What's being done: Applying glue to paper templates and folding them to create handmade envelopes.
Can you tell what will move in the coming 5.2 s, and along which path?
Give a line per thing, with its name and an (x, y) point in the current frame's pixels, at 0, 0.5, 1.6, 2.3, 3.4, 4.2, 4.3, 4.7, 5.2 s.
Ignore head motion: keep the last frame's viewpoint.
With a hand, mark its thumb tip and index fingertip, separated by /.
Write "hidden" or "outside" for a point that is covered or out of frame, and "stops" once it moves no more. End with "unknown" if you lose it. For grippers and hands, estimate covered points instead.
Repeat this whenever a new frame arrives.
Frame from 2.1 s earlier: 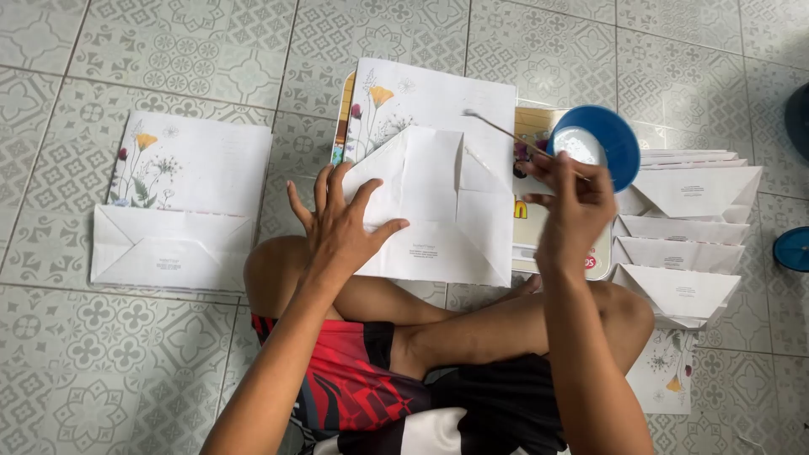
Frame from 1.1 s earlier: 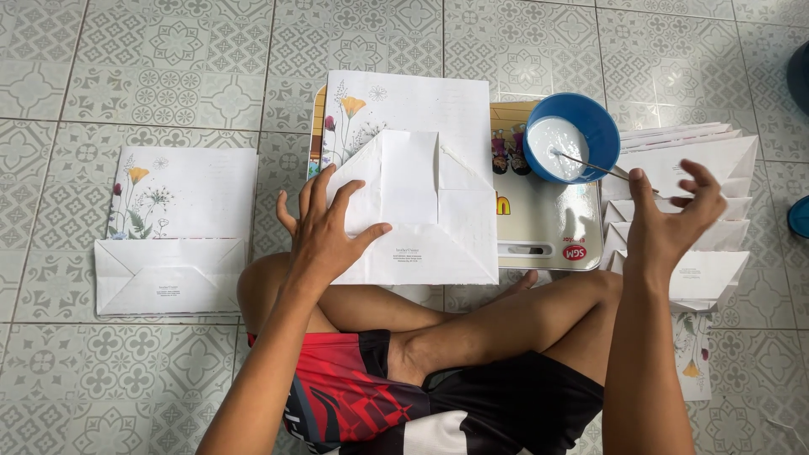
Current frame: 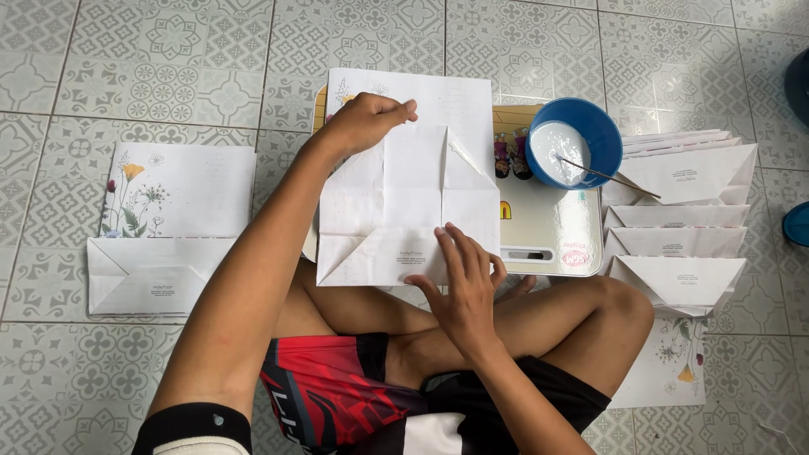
white floral paper bag: (408, 179) (407, 168) (405, 162) (405, 160) stops
left hand: (411, 107)/(411, 122) (409, 126)/(418, 117) (422, 126)/(422, 117) (410, 197)/(420, 179) (361, 175)/(356, 147) (376, 182)/(381, 154) (367, 180)/(371, 151) (397, 187)/(403, 159) (357, 181)/(353, 153)
right hand: (406, 274)/(437, 227) (400, 245)/(409, 193) (400, 272)/(397, 266) (367, 321)/(398, 285) (429, 181)/(436, 148) (431, 181)/(435, 148) (439, 179)/(445, 149) (444, 184)/(446, 151) (452, 191)/(456, 159)

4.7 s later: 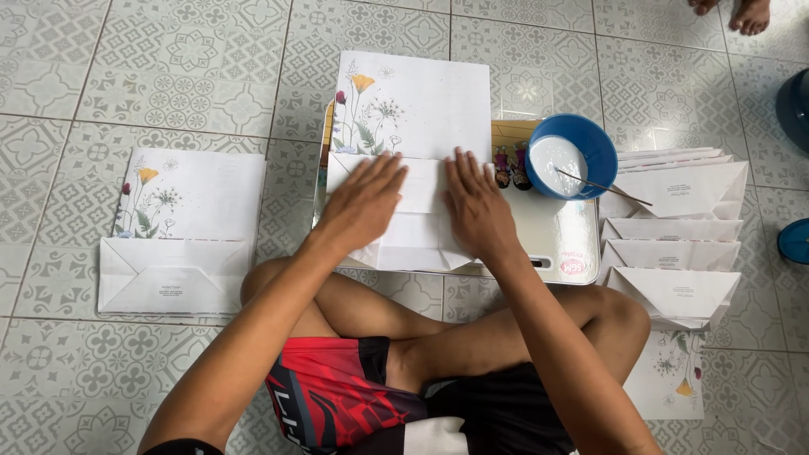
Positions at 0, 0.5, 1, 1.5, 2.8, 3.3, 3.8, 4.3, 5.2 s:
thin glue applicator stick: (603, 187) (603, 187) (603, 187) (603, 187) (618, 163) (605, 177) (605, 177) (589, 185) (598, 179)
white floral paper bag: (410, 159) (411, 161) (412, 141) (413, 134) (411, 148) (411, 148) (411, 147) (410, 146) (414, 131)
left hand: (401, 191)/(407, 166) (363, 186)/(359, 159) (390, 177)/(389, 146) (392, 206)/(383, 169) (370, 248)/(379, 171) (370, 248)/(380, 173) (370, 249)/(379, 172) (369, 244)/(378, 170) (370, 223)/(379, 155)
right hand: (447, 189)/(449, 158) (455, 196)/(459, 166) (460, 173)/(461, 145) (614, 207)/(589, 219) (668, 178)/(650, 175) (652, 186)/(637, 189) (660, 194)/(651, 200) (649, 199)/(643, 209) (658, 200)/(642, 207)

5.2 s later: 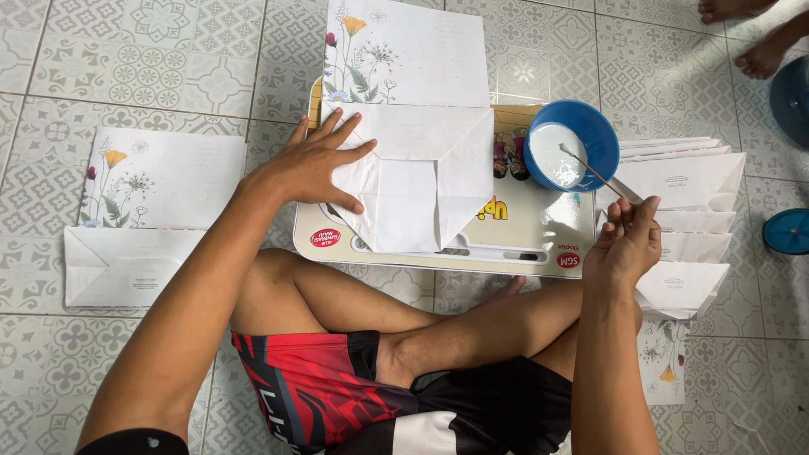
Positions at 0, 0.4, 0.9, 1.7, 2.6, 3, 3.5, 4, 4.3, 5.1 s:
thin glue applicator stick: (599, 177) (566, 166) (448, 229) (464, 226) (482, 222) (501, 222) (515, 211) (527, 206) (516, 210) (380, 194)
left hand: (360, 217)/(370, 143) (367, 211)/(373, 142) (359, 198)/(374, 126) (359, 199)/(374, 126) (361, 200)/(374, 125) (361, 199)/(374, 125) (361, 200)/(374, 125) (362, 201)/(375, 127) (361, 200)/(374, 127) (347, 186)/(372, 128)
right hand: (659, 202)/(641, 208) (639, 189)/(620, 202) (484, 216)/(481, 230) (515, 218)/(512, 230) (535, 217)/(532, 231) (556, 220)/(552, 235) (567, 209)/(562, 225) (587, 213)/(583, 228) (568, 206)/(568, 225) (404, 197)/(416, 205)

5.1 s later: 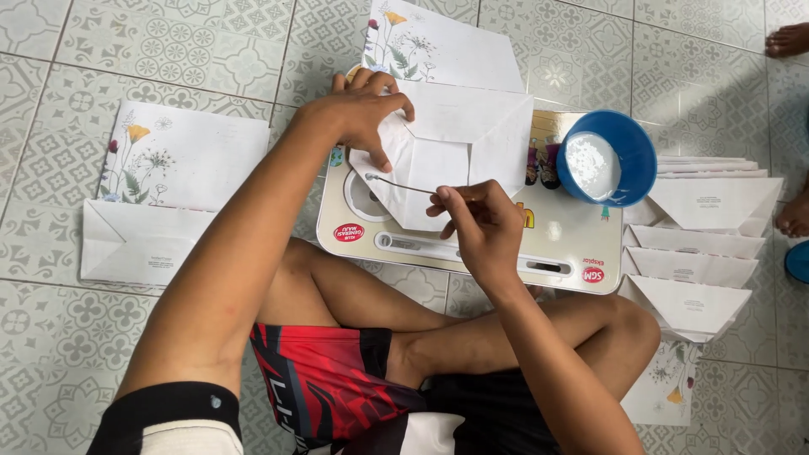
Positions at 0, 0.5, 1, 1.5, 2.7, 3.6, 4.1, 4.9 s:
thin glue applicator stick: (417, 190) (428, 214) (423, 188) (447, 224) (431, 208) (627, 160) (601, 186) (594, 192)
left hand: (376, 178)/(406, 121) (376, 179)/(407, 121) (380, 180)/(407, 121) (378, 178)/(408, 122) (376, 176)/(407, 121) (376, 175)/(408, 120) (374, 176)/(410, 124) (414, 95)/(402, 105)
right hand: (442, 194)/(453, 203) (443, 219)/(455, 228) (439, 184)/(452, 198) (469, 224)/(478, 235) (444, 211)/(455, 222) (689, 155)/(697, 172) (588, 205)/(614, 203) (414, 256)/(418, 220)

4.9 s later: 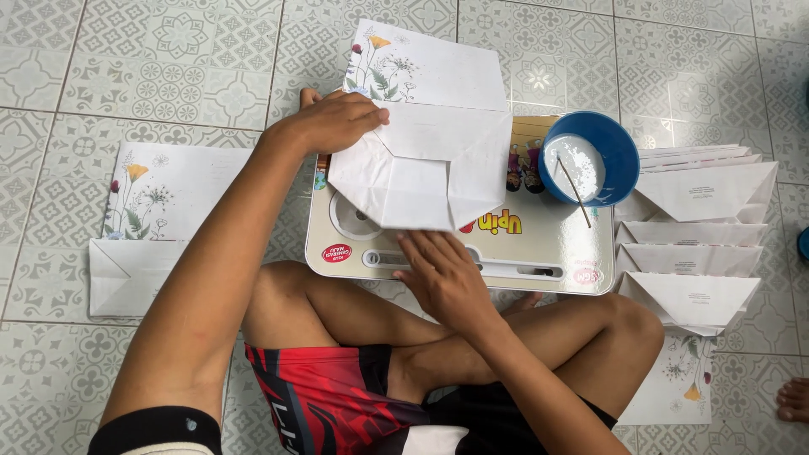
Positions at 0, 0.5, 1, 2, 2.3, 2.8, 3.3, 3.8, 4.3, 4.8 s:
white floral paper bag: (425, 121) (419, 106) (416, 100) (417, 106) (422, 111) (423, 116) (426, 124) (426, 127) (445, 120) (427, 122)
left hand: (385, 113)/(379, 123) (383, 88)/(371, 123) (395, 115)/(389, 111) (399, 205)/(391, 156) (422, 214)/(424, 179) (406, 214)/(397, 186) (368, 199)/(359, 176) (356, 168)/(329, 123) (370, 155)/(347, 124) (344, 163)/(336, 144)
right hand: (397, 269)/(396, 234) (380, 226)/(400, 160) (381, 208)/(404, 151) (435, 197)/(452, 156) (438, 208)/(448, 169) (440, 213)/(447, 186) (468, 222)/(476, 194) (466, 222)/(479, 190) (480, 193)/(501, 169) (474, 193)/(496, 180)

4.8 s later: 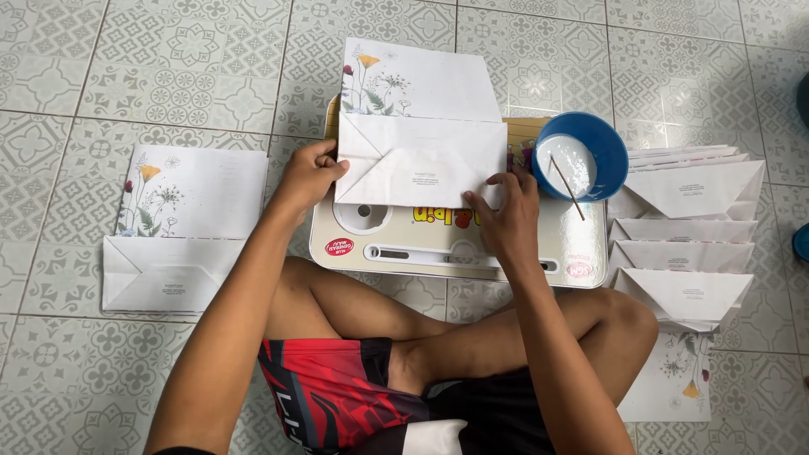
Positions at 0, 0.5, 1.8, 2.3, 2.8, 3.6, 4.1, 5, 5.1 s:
white floral paper bag: (421, 125) (401, 150) (193, 202) (209, 207) (184, 214) (172, 226) stops
white floral paper bag: hidden hidden hidden hidden hidden (707, 268) (708, 257) (692, 254) (702, 252)
left hand: (344, 167)/(337, 150) (309, 190)/(308, 157) (83, 277)/(71, 241) (114, 272)/(102, 248) (103, 237)/(87, 208) (496, 241)/(509, 235) (630, 233)/(644, 226) (624, 211)/(621, 180) (634, 205)/(632, 179)
right hand: (469, 194)/(490, 182) (477, 159)/(494, 165) (228, 193)/(248, 181) (253, 211)/(270, 203) (218, 237)/(240, 219) (571, 244)/(564, 232) (685, 285)/(677, 284) (720, 325)/(752, 329) (737, 322)/(760, 324)

